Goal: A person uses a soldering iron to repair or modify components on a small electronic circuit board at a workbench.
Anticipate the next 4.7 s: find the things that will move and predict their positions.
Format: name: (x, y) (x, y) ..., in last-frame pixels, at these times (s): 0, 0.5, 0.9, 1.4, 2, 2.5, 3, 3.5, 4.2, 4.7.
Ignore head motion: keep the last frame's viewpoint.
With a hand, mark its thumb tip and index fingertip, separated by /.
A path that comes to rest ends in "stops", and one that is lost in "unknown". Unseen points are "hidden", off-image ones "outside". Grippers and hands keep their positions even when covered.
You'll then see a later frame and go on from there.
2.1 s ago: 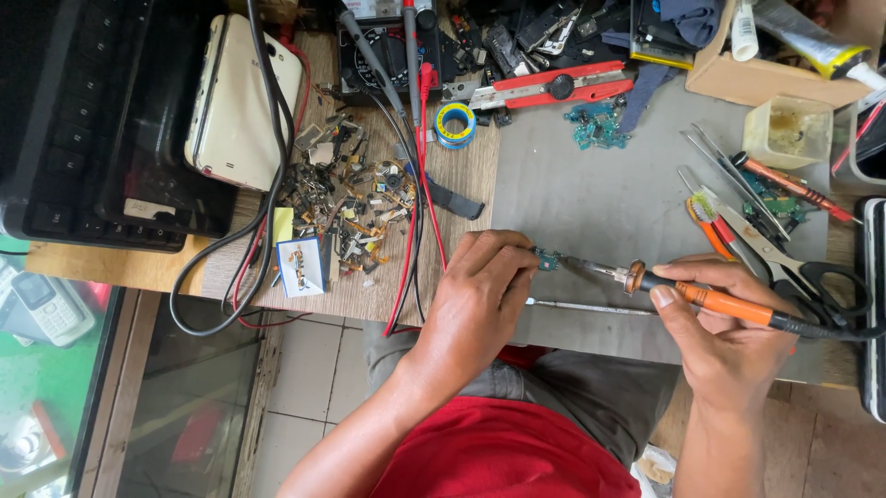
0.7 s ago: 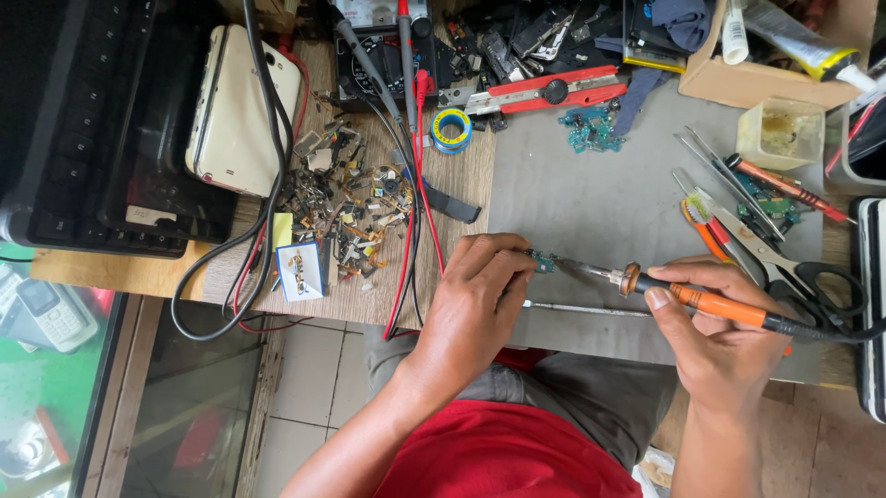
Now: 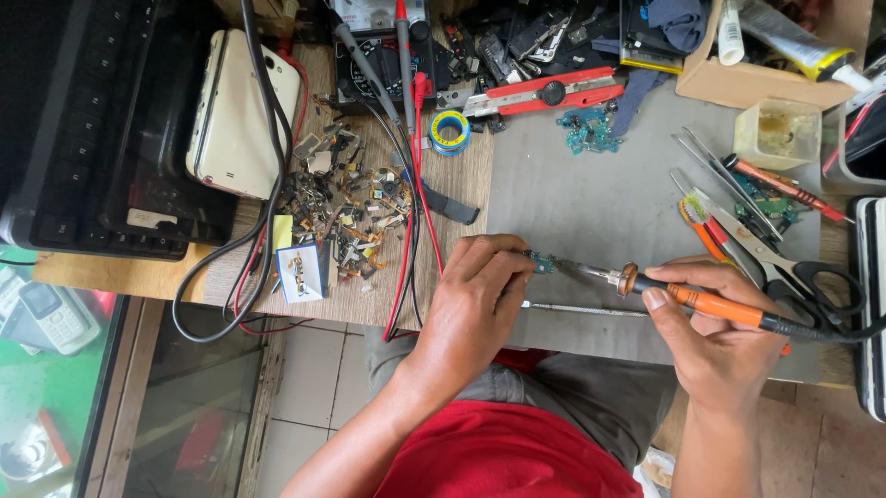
orange-handled soldering iron: (673, 292) (674, 293) (675, 296) (671, 307) (670, 308) (671, 309) (672, 309) (671, 311) (744, 310) (776, 302)
left hand: (527, 269)/(531, 270) (527, 269)/(532, 270) (526, 271)/(532, 271) (529, 275)/(537, 275) (528, 278)/(538, 275) (524, 279)/(538, 280) (525, 281)/(536, 282) (527, 279)/(535, 282) (533, 294)/(531, 286) unknown
right hand: (653, 290)/(660, 275) (652, 291)/(658, 276) (653, 293)/(661, 281) (650, 299)/(659, 288) (649, 299)/(657, 288) (651, 301)/(657, 290) (650, 300)/(657, 289) (650, 300)/(658, 290) (724, 309)/(735, 291) (751, 305)/(767, 289)

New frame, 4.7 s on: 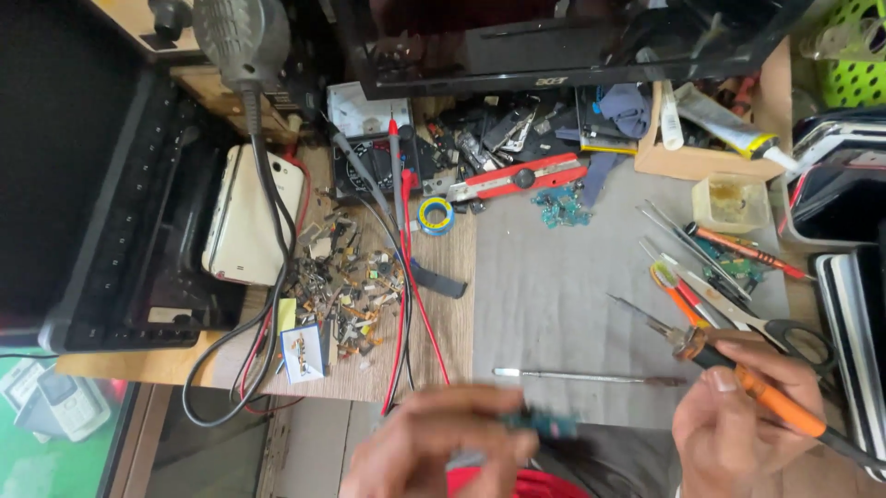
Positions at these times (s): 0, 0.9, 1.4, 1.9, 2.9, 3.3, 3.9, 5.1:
orange-handled soldering iron: (738, 372) (720, 393) (679, 385) (666, 377) stops
small teal circuit board: (521, 349) (523, 329) (530, 335) (537, 336) (542, 332) (541, 333) (541, 333) (538, 324)
right hand: (715, 377)/(729, 359) (700, 390)/(709, 370) (660, 382)/(666, 367) (647, 372)/(656, 360) stops

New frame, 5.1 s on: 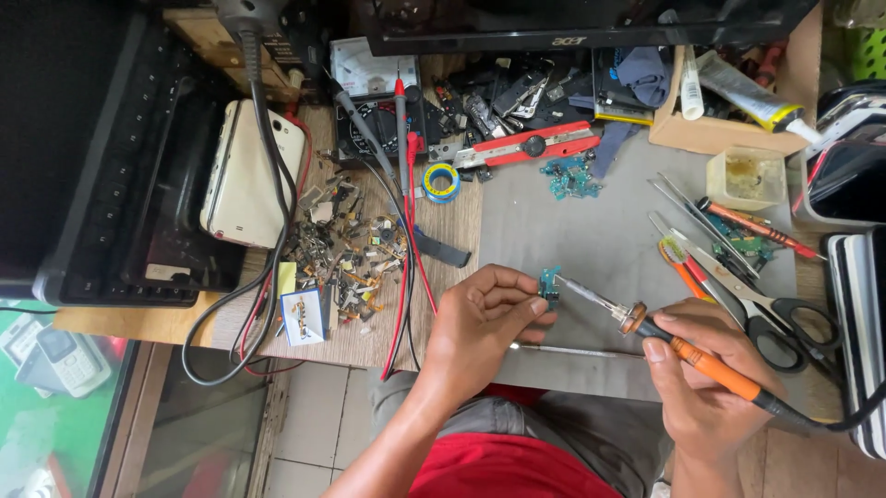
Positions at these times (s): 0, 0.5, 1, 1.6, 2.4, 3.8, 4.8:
orange-handled soldering iron: (676, 344) (697, 342) (681, 337) (675, 338) stops
right hand: (656, 338)/(666, 321) (678, 339)/(691, 323) (663, 333)/(674, 319) (658, 334)/(668, 321) (646, 329)/(659, 319) stops

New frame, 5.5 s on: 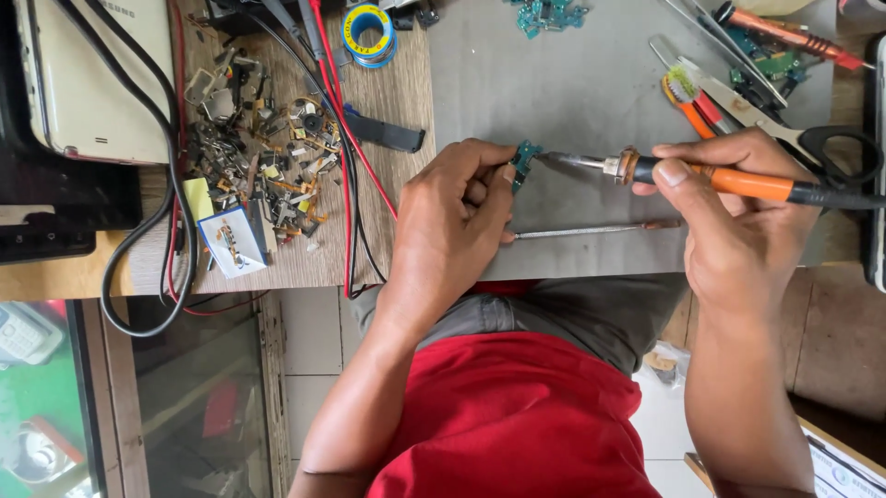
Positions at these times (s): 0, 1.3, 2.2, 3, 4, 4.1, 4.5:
orange-handled soldering iron: (687, 174) (677, 198) (670, 203) stops
right hand: (666, 162)/(670, 158) (653, 191)/(666, 176) (646, 196)/(663, 172) (638, 195)/(658, 172) stops

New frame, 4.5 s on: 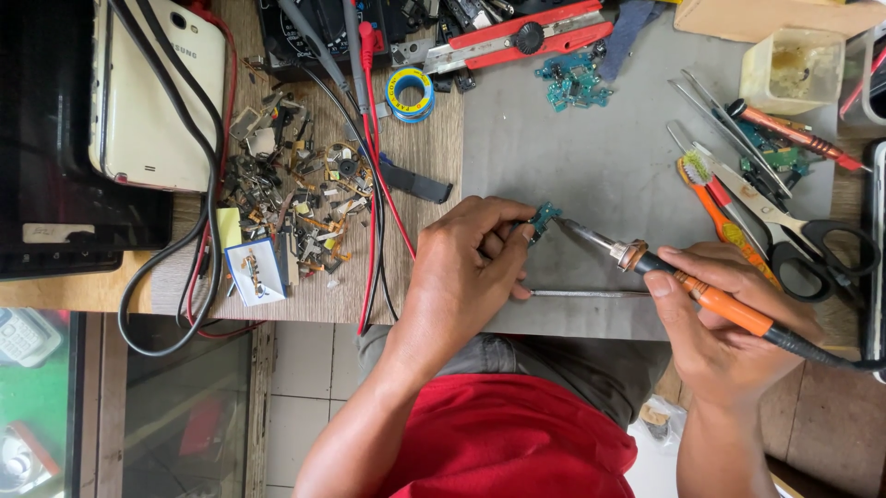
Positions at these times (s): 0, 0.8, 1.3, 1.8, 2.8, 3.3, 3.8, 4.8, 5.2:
left hand: (525, 236)/(538, 226) (524, 234)/(539, 225) (523, 234)/(536, 223) (525, 233)/(538, 223) (514, 222)/(530, 208) (513, 223)/(528, 206) (514, 223)/(527, 207) (519, 245)/(541, 207) (518, 247)/(541, 208)
right hand: (653, 270)/(673, 249) (656, 270)/(672, 252) (656, 270)/(671, 252) (658, 270)/(670, 256) (656, 280)/(671, 260) (659, 282)/(671, 263) (660, 288)/(674, 264) stops

